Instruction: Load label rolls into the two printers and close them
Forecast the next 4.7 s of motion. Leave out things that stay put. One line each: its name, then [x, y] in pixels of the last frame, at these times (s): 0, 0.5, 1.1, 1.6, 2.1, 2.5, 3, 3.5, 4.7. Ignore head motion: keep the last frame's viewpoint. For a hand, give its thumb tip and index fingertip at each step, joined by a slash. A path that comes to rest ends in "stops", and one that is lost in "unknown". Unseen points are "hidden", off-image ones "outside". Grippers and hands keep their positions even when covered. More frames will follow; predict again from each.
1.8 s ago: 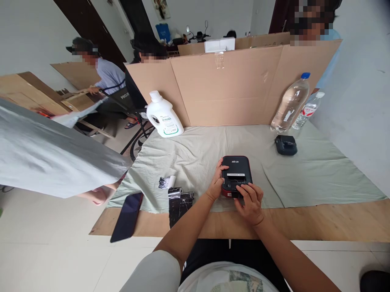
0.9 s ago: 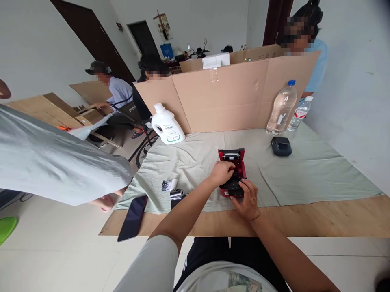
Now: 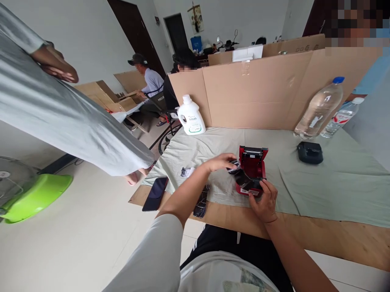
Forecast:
black label roll: [235, 167] [185, 175] [186, 171] stops
black label roll: [194, 185] [194, 185] [198, 182] [246, 176] [253, 170] [251, 170] [252, 169] [252, 170] hidden
black label roll: [202, 200] [202, 200] [202, 200] [227, 184] [219, 164] stops
left hand: [236, 168]/[237, 163] [191, 171]/[194, 165] [195, 182]/[200, 178] [243, 185]/[248, 178] [252, 171]/[256, 167] [250, 172]/[252, 170] [248, 165]/[253, 167] [243, 156]/[245, 145] [240, 179]/[245, 172]
right hand: [251, 192]/[260, 182] [251, 191]/[259, 181] [253, 192]/[259, 182] [251, 192]/[258, 182] [255, 193]/[252, 189] [253, 194]/[251, 189] [253, 193]/[253, 189] [255, 193]/[258, 188] [247, 187]/[258, 175]

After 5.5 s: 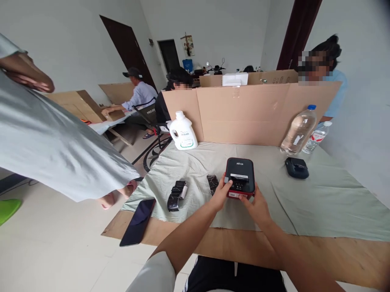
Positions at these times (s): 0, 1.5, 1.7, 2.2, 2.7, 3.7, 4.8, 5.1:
red and black label printer: [239, 178] [195, 157] stops
small black label printer: [297, 168] [293, 162] [295, 164] [256, 186] [243, 199] stops
right hand: [240, 194]/[250, 179] [282, 165]/[294, 157] [287, 170]/[300, 163] [254, 192]/[262, 182] [239, 212]/[245, 197] [242, 213]/[244, 198] [243, 206]/[245, 197] [246, 202]/[246, 197]

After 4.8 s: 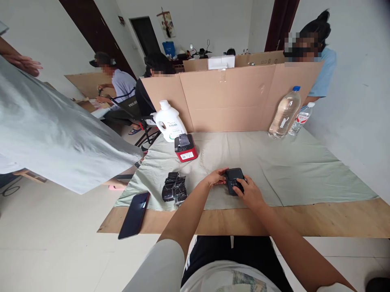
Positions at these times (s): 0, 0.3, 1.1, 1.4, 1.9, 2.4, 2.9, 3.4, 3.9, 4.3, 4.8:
black label roll: [180, 189] [180, 189] [180, 189] [180, 189] [180, 189] [180, 189] [180, 189] [182, 188] [218, 194] [236, 173] [238, 173]
black label roll: hidden hidden hidden hidden hidden [234, 170] [160, 210] stops
left hand: [227, 181]/[230, 168] [226, 181]/[230, 169] [227, 181]/[230, 169] [225, 174]/[226, 168] [240, 176]/[242, 175] [235, 172]/[236, 167] [163, 208]/[168, 201] [180, 204]/[188, 195] [220, 205]/[220, 193] [236, 179]/[236, 169] [232, 176]/[236, 172]
right hand: [235, 188]/[237, 180] [237, 184]/[237, 180] [237, 183]/[238, 169] [244, 177]/[240, 169] [245, 178]/[242, 173] [245, 179]/[242, 173] [245, 179]/[242, 173] [245, 179]/[241, 174] [243, 180]/[242, 173] [243, 184]/[241, 178] [244, 184]/[238, 181]

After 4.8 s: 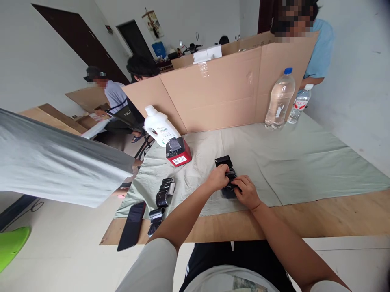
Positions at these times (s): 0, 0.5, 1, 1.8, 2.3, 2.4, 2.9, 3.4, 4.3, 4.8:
small black label printer: [227, 178] [227, 177] [227, 178] [228, 180] [229, 183] [229, 182] [228, 182] [228, 183] [274, 141] [275, 143]
left hand: [225, 177]/[229, 173] [227, 178]/[230, 177] [225, 175]/[229, 175] [219, 164]/[221, 158] [224, 181]/[228, 175] [224, 184]/[226, 176] [224, 191]/[226, 180] [218, 187]/[218, 175] [230, 198]/[234, 186] [171, 163]/[170, 160]
right hand: [237, 186]/[230, 184] [235, 185]/[229, 183] [234, 186]/[229, 184] [232, 188]/[228, 185] [230, 190]/[229, 187] [229, 191]/[229, 187] [226, 192]/[230, 178] [224, 193]/[232, 176] [268, 145]/[285, 136] [223, 150]/[226, 139]

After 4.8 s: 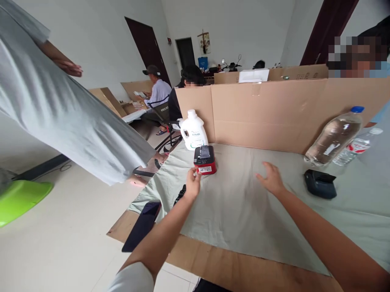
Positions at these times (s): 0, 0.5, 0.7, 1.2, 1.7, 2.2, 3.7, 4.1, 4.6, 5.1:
red and black label printer: [205, 160] [206, 161] [222, 165] [260, 207] [259, 207] [260, 206] stops
black label roll: hidden hidden hidden hidden hidden hidden [262, 200] [215, 188] [171, 202] [171, 200]
left hand: [200, 171]/[199, 168] [200, 159]/[200, 156] [213, 167]/[212, 160] [247, 209]/[242, 196] [246, 203]/[244, 189] [246, 209]/[254, 199] [261, 203]/[262, 197] [214, 191]/[219, 183] [178, 195]/[182, 187] [194, 192]/[198, 184]
right hand: [256, 173]/[261, 163] [211, 162]/[210, 160] [233, 177]/[229, 169] [279, 236]/[276, 217] [278, 210]/[265, 214] [265, 223]/[278, 211] [279, 229]/[281, 209] stops

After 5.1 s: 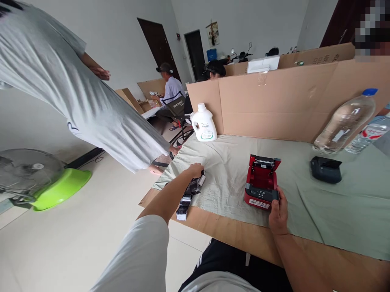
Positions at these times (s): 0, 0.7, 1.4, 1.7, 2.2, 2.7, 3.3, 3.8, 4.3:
red and black label printer: [261, 183] [264, 181] [263, 182] [263, 182] [263, 186] [263, 184] [262, 184] [225, 151] [211, 151]
black label roll: [198, 178] [259, 186] [258, 181] [262, 182] [263, 184] hidden hidden hidden hidden
left hand: [204, 175]/[208, 169] [259, 189]/[266, 185] [260, 180]/[264, 180] [258, 173]/[266, 177] [257, 174]/[262, 167] [254, 191]/[258, 181] [251, 190]/[244, 175] [217, 153]/[214, 146] [201, 153]/[198, 150]
right hand: [276, 200]/[279, 187] [263, 200]/[276, 189] [267, 208]/[263, 197] [270, 208]/[265, 198] [268, 207]/[264, 198] [263, 202]/[267, 193] [266, 205]/[280, 192] [227, 164]/[230, 154] [220, 169]/[223, 157]

